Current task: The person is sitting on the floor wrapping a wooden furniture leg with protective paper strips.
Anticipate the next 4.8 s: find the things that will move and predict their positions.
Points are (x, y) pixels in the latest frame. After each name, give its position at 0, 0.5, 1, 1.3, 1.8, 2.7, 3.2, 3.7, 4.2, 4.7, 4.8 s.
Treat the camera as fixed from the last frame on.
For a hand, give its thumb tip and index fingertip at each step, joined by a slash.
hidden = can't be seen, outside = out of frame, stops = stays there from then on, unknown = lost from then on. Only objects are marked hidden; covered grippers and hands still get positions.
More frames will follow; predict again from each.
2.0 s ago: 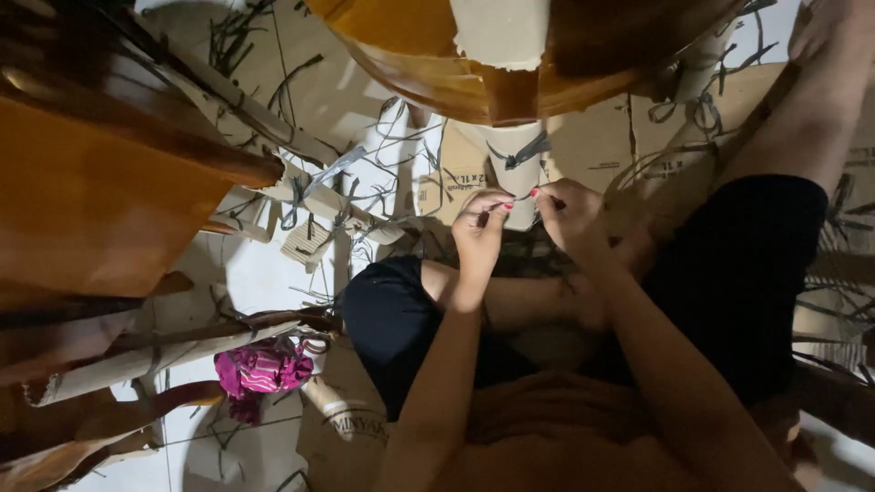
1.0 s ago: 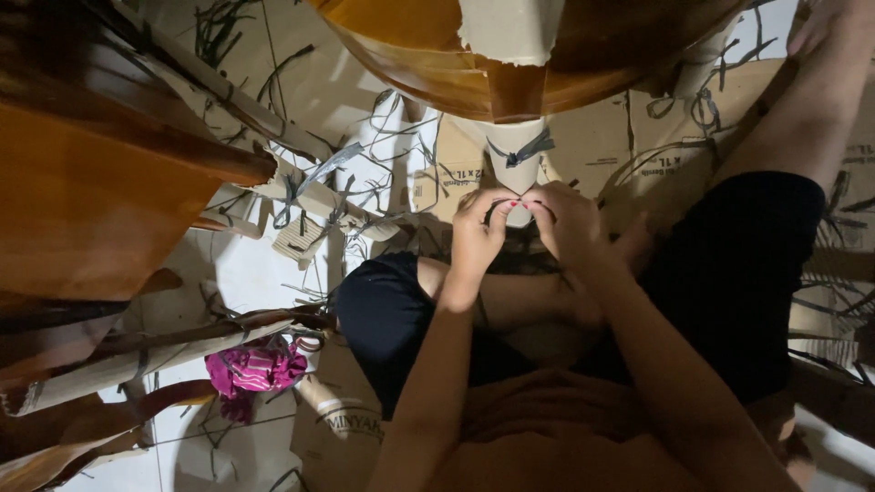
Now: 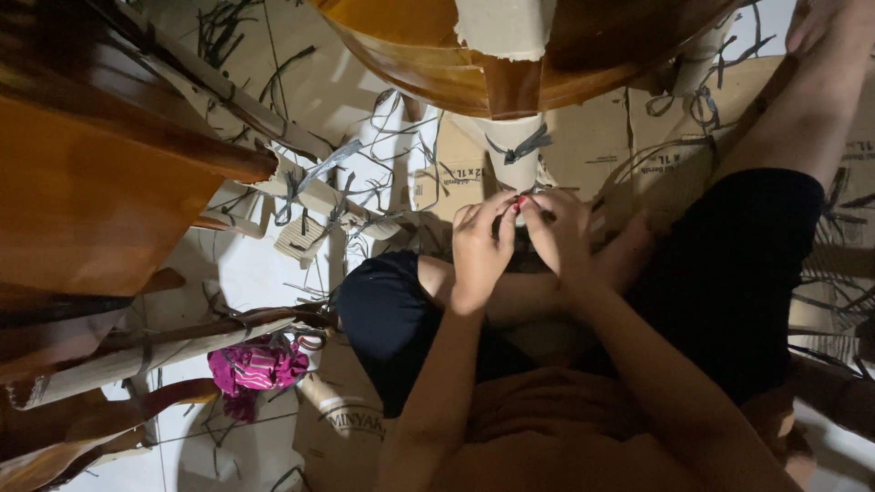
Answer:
left hand: (514, 207)/(515, 195) (510, 222)/(501, 190) (509, 209)/(487, 180) (512, 209)/(489, 178) (515, 209)/(496, 189) (501, 199)/(492, 202) (493, 198)/(478, 194) (497, 250)/(493, 237) (503, 261)/(497, 243) (516, 244)/(511, 240) (504, 235)/(505, 233)
right hand: (518, 203)/(521, 208) (513, 203)/(515, 195) (520, 208)/(517, 206) (517, 207)/(517, 201) (516, 208)/(520, 200) (524, 212)/(521, 211) (531, 210)/(528, 209) (544, 242)/(548, 236) (541, 250)/(547, 241) (581, 220)/(584, 205) (580, 214)/(581, 203)

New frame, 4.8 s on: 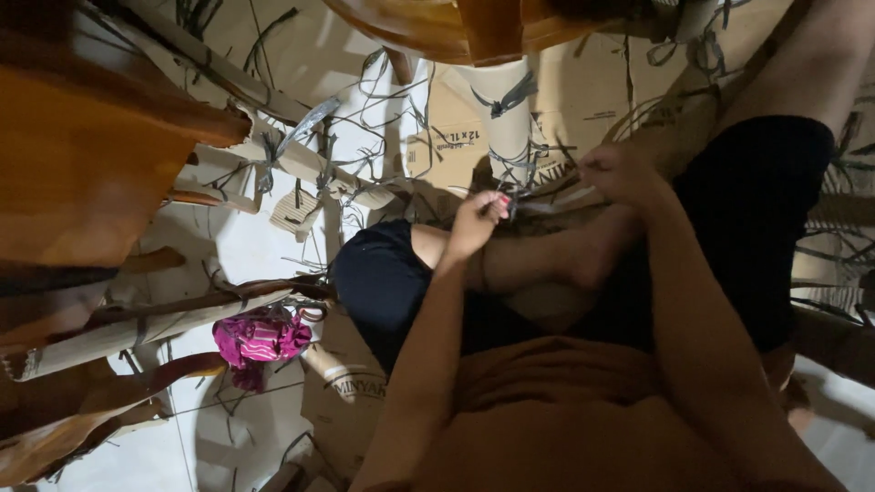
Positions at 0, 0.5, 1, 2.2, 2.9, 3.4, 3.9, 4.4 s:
dark grey tying string: (507, 202) (478, 207) (473, 219) (573, 100) (539, 163) (526, 174) (520, 183) (525, 184)
left hand: (501, 199)/(503, 197) (467, 189)/(470, 177) (471, 191)/(468, 178) (448, 181)/(422, 169) (472, 160)/(453, 137) (485, 157)/(490, 150) (488, 208)/(497, 199) (520, 196)/(526, 199)
right hand: (579, 173)/(580, 162) (578, 185)/(576, 175) (477, 235)/(484, 237) (619, 136)/(601, 121) (549, 113)/(562, 134) (528, 146)/(537, 161) (532, 162)/(534, 158) (527, 188)/(541, 198)

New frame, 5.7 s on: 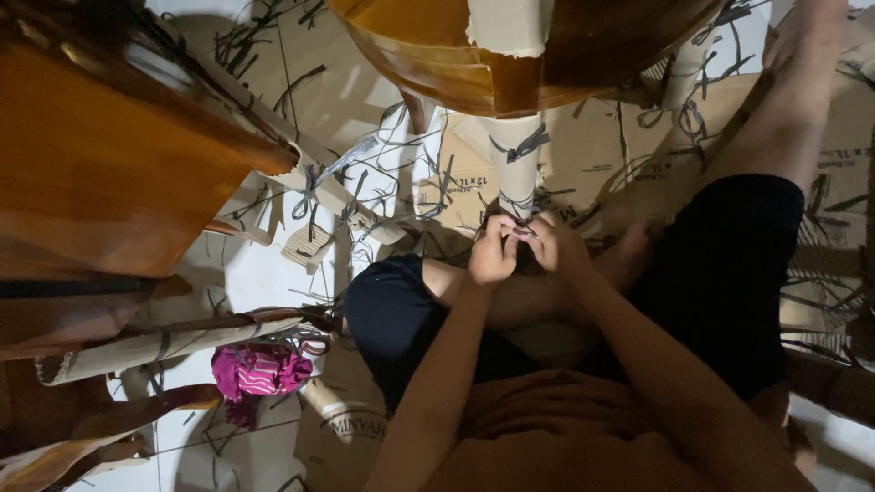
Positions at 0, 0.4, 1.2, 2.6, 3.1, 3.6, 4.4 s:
dark grey tying string: (520, 225) (520, 224) (508, 227) (494, 232) (499, 235) (510, 227) (522, 224)
left hand: (516, 235)/(510, 226) (508, 221)/(504, 218) (497, 223)/(493, 227) (469, 223)/(478, 223) (466, 223)/(474, 222) (464, 223)/(467, 225) (518, 227)/(514, 222)
right hand: (521, 237)/(527, 229) (517, 240)/(513, 242) (512, 241)/(519, 241) (491, 250)/(496, 252) (503, 255)/(511, 261) (537, 231)/(541, 241) (526, 234)/(530, 229)

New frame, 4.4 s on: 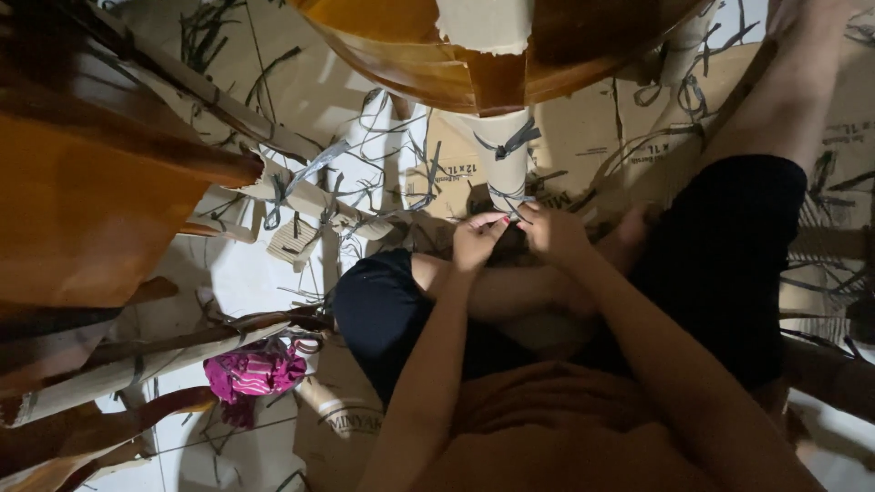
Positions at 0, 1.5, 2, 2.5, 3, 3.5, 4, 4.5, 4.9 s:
right hand: (517, 224)/(522, 218) (496, 254)/(503, 257) (516, 235)/(523, 235) (520, 231)/(523, 228) (506, 224)/(511, 219) (513, 217)/(517, 211) stops

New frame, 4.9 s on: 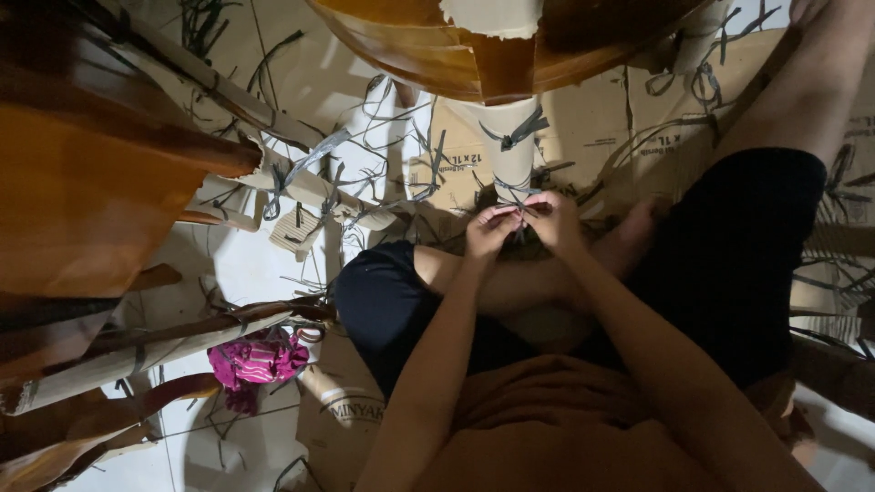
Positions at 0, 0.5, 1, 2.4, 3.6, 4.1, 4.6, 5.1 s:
left hand: (521, 212)/(514, 205) (520, 211)/(522, 209) (525, 212)/(523, 212) (523, 208)/(515, 205) (527, 209)/(520, 209) (519, 213)/(519, 211) (509, 209)/(509, 207) (497, 205)/(496, 204)
right hand: (521, 208)/(526, 197) (525, 206)/(529, 198) (528, 209)/(530, 202) (529, 209)/(521, 203) (531, 216)/(535, 201) (540, 193)/(539, 195) (536, 203)/(539, 193) (546, 193)/(551, 181)

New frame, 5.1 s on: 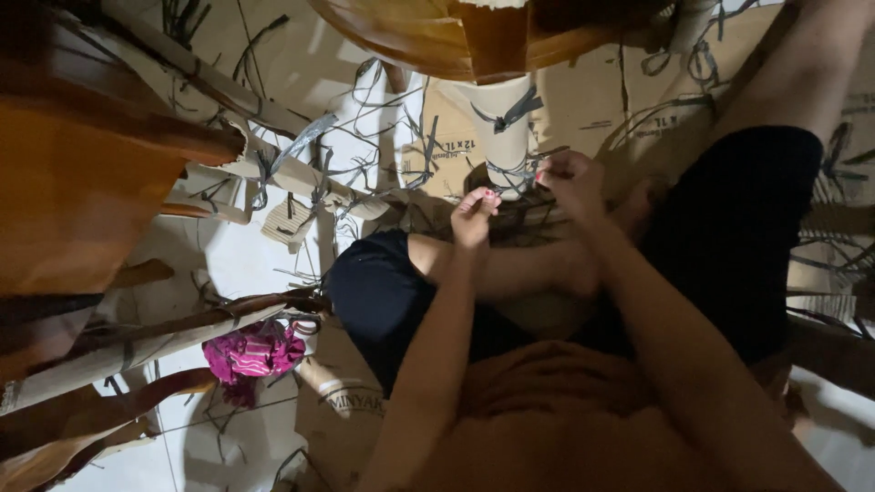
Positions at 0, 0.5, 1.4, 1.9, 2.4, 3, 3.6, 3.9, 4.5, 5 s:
round-seated wooden chair: (496, 36) (496, 36) outside outside outside outside outside outside outside outside
left hand: (490, 190)/(489, 188) (497, 196)/(489, 184) (469, 204)/(463, 193) (467, 182)/(460, 173) (493, 39)/(439, 7) (503, 95)/(477, 78) (490, 126)/(455, 103) (498, 137)/(466, 117) (524, 152)/(490, 133) (572, 239)/(559, 238)
right hand: (539, 175)/(544, 163) (517, 203)/(532, 174) (486, 147)/(509, 143) (555, 156)/(572, 161) unknown

